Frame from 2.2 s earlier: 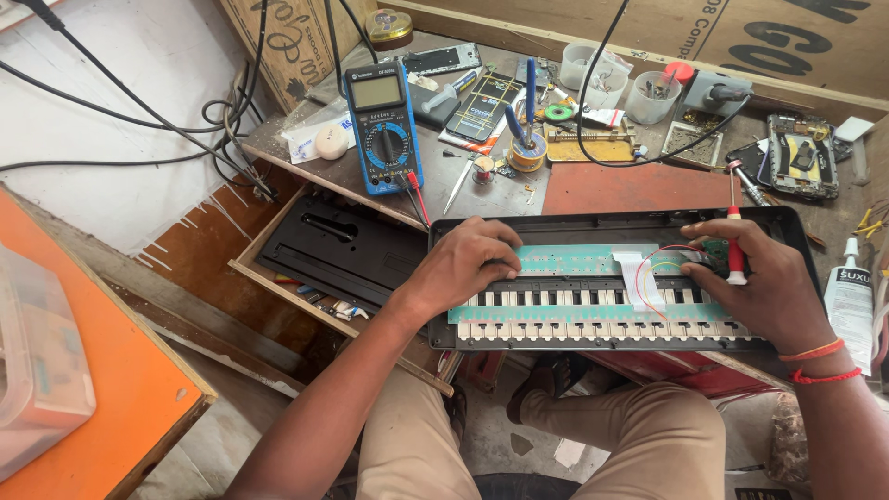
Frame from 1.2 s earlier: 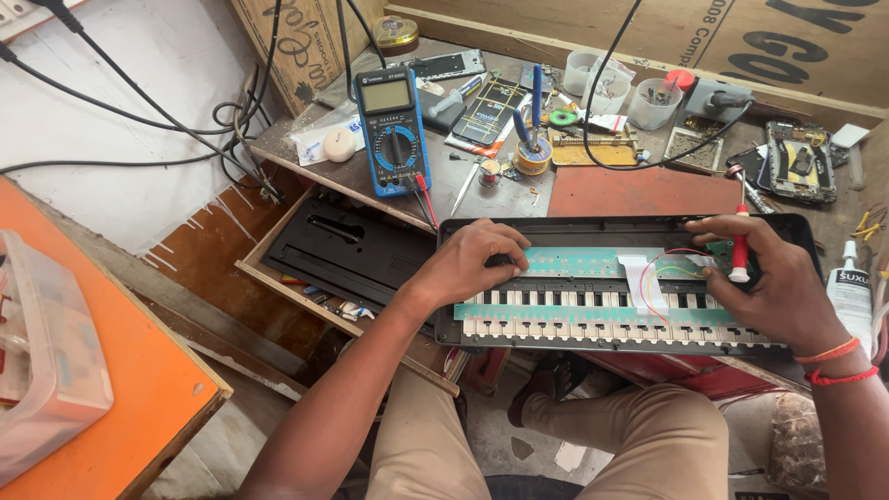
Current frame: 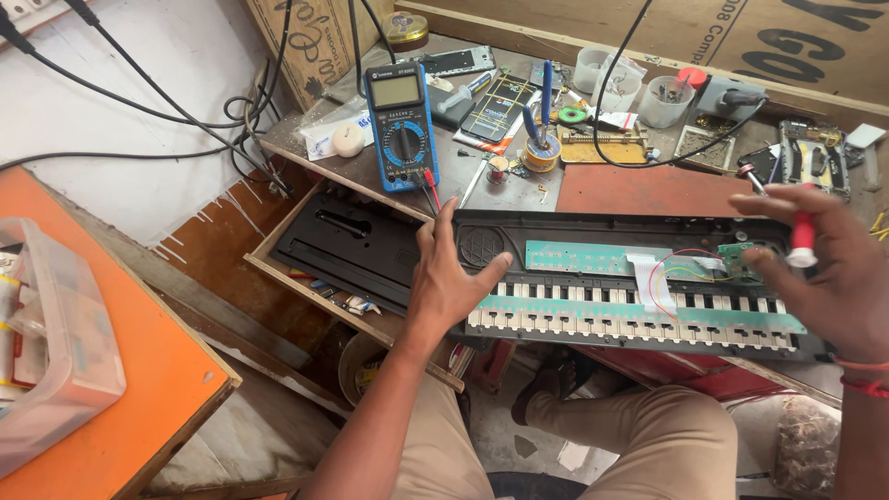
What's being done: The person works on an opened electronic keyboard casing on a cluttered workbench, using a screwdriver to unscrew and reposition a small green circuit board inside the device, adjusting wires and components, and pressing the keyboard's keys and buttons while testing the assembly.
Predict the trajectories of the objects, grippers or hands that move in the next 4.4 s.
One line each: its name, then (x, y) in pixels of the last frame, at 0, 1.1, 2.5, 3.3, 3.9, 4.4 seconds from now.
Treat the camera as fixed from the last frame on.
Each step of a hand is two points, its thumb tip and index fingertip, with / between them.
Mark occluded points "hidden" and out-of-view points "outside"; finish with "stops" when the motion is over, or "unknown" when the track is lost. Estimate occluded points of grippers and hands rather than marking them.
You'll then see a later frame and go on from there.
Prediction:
red and white screwdriver: (795, 226) (572, 228) (539, 246) (538, 244) (537, 241) (546, 238)
left hand: (506, 261)/(446, 198) (531, 259)/(459, 208) stops
right hand: (750, 250)/(773, 192) (563, 231)/(576, 206) (533, 250)/(541, 225) (533, 248)/(542, 231) (537, 246)/(542, 231) (539, 246)/(559, 226)

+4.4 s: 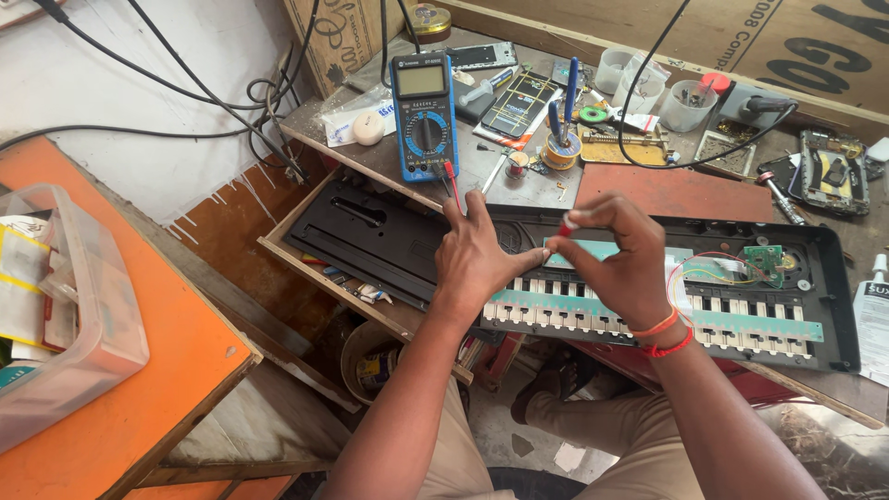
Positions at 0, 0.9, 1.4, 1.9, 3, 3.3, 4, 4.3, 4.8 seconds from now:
red and white screwdriver: (563, 235) (558, 239) (556, 239) (556, 239) (672, 252) (675, 252) (739, 250) (827, 269) (795, 272)
left hand: (548, 255)/(474, 200) (545, 257)/(474, 199) (547, 256)/(475, 201) (547, 255)/(475, 203) (436, 316)/(434, 312) (440, 330)/(435, 322) (426, 323)/(426, 315) (433, 279)/(433, 278) (711, 284)/(710, 274)
right hand: (555, 243)/(577, 224) (548, 242)/(568, 234) (555, 246)/(562, 233) (553, 242)/(566, 233) (697, 229)/(724, 231) (700, 228)/(726, 227) (777, 234)/(812, 230) (866, 254)/outside (822, 262)/(872, 269)

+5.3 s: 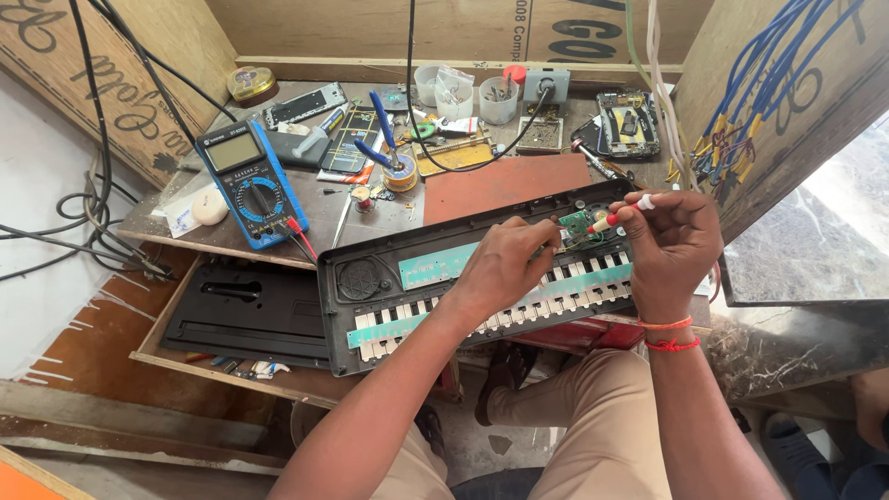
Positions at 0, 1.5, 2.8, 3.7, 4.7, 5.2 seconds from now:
red and white screwdriver: (607, 222) (603, 217) (607, 219) (612, 223) (617, 222) (653, 209)
right hand: (624, 210)/(655, 201) (622, 206)/(653, 201) (626, 206)/(658, 202) (628, 207)/(661, 203) (632, 206)/(666, 201) (661, 184)/(678, 178)

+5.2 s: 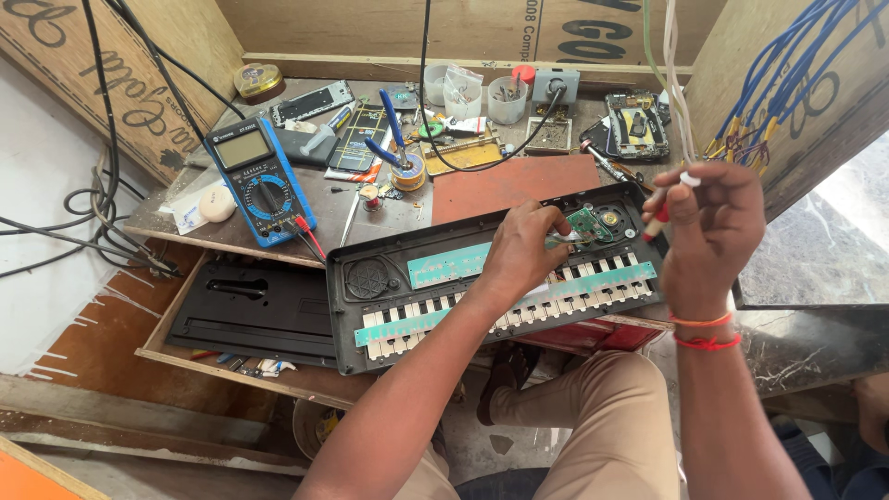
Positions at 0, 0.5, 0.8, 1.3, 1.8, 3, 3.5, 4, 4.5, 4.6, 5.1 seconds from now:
red and white screwdriver: (663, 211) (605, 235) (595, 229) (592, 229) (591, 225) (614, 221) (612, 222) (618, 225) (623, 250) stops
left hand: (565, 252)/(562, 233) (566, 252)/(563, 231) (567, 252)/(564, 232) (570, 252)/(568, 230) (575, 250)/(571, 229) stops
right hand: (671, 186)/(689, 180) (593, 248)/(586, 239) (588, 246)/(585, 234) (591, 236)/(585, 225) (592, 239)/(595, 220) (597, 240)/(609, 231) (601, 241)/(606, 234) (596, 233)/(605, 224) (611, 252)/(605, 239) stops

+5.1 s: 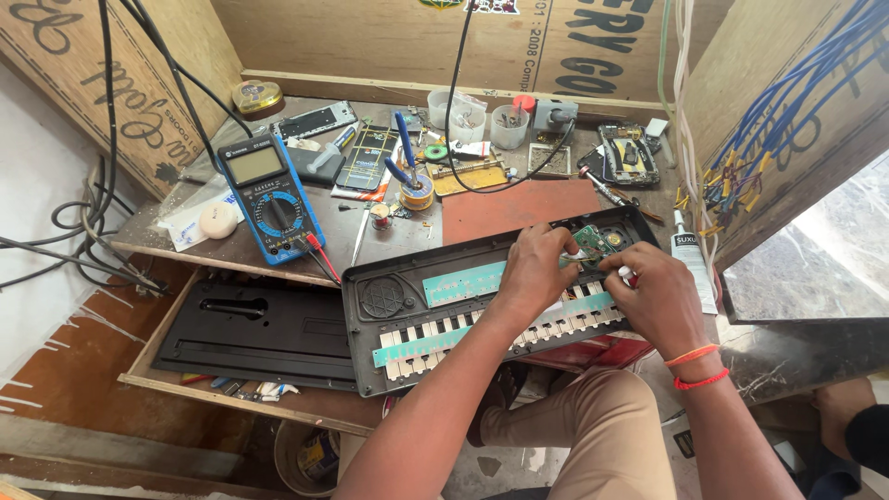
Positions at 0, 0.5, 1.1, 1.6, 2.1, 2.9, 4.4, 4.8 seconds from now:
red and white screwdriver: (624, 274) (615, 264) (602, 263) (603, 256) (604, 250) (642, 257) (619, 243) (624, 257)
right hand: (611, 275)/(605, 264) (595, 269)/(591, 258) (594, 268)/(585, 263) (591, 256)/(589, 242) (588, 262)/(595, 247) (654, 251)/(686, 245) (617, 242)/(648, 231) (622, 256)/(652, 251)

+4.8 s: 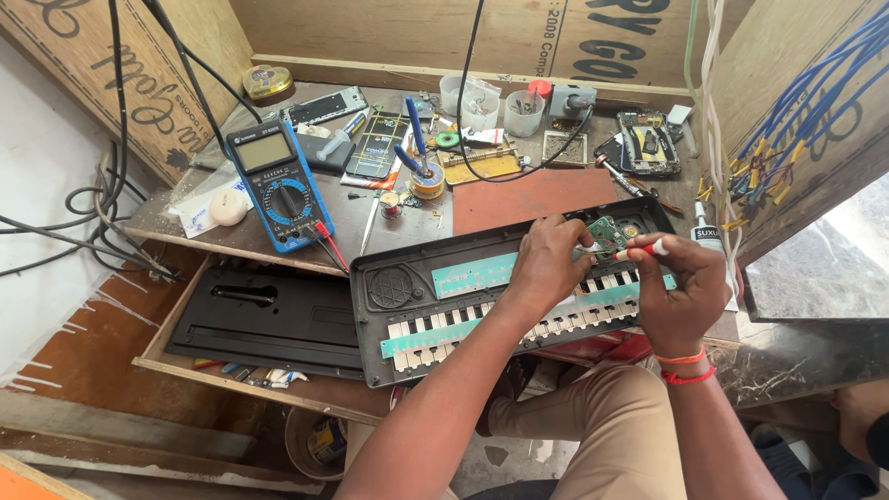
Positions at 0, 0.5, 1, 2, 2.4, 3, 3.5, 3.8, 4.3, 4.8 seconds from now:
red and white screwdriver: (640, 250) (636, 242) (623, 227) (615, 234) (620, 227) (618, 228) (610, 228) (613, 228) (628, 228) (612, 222)
right hand: (638, 249)/(671, 245) (628, 242)/(664, 234) (623, 230)/(642, 219) (600, 233)/(630, 222) (613, 236)/(640, 223) (610, 229)/(634, 217) (608, 227)/(624, 221) (615, 227)/(627, 220) (621, 221)/(645, 215) (613, 224)/(624, 212)

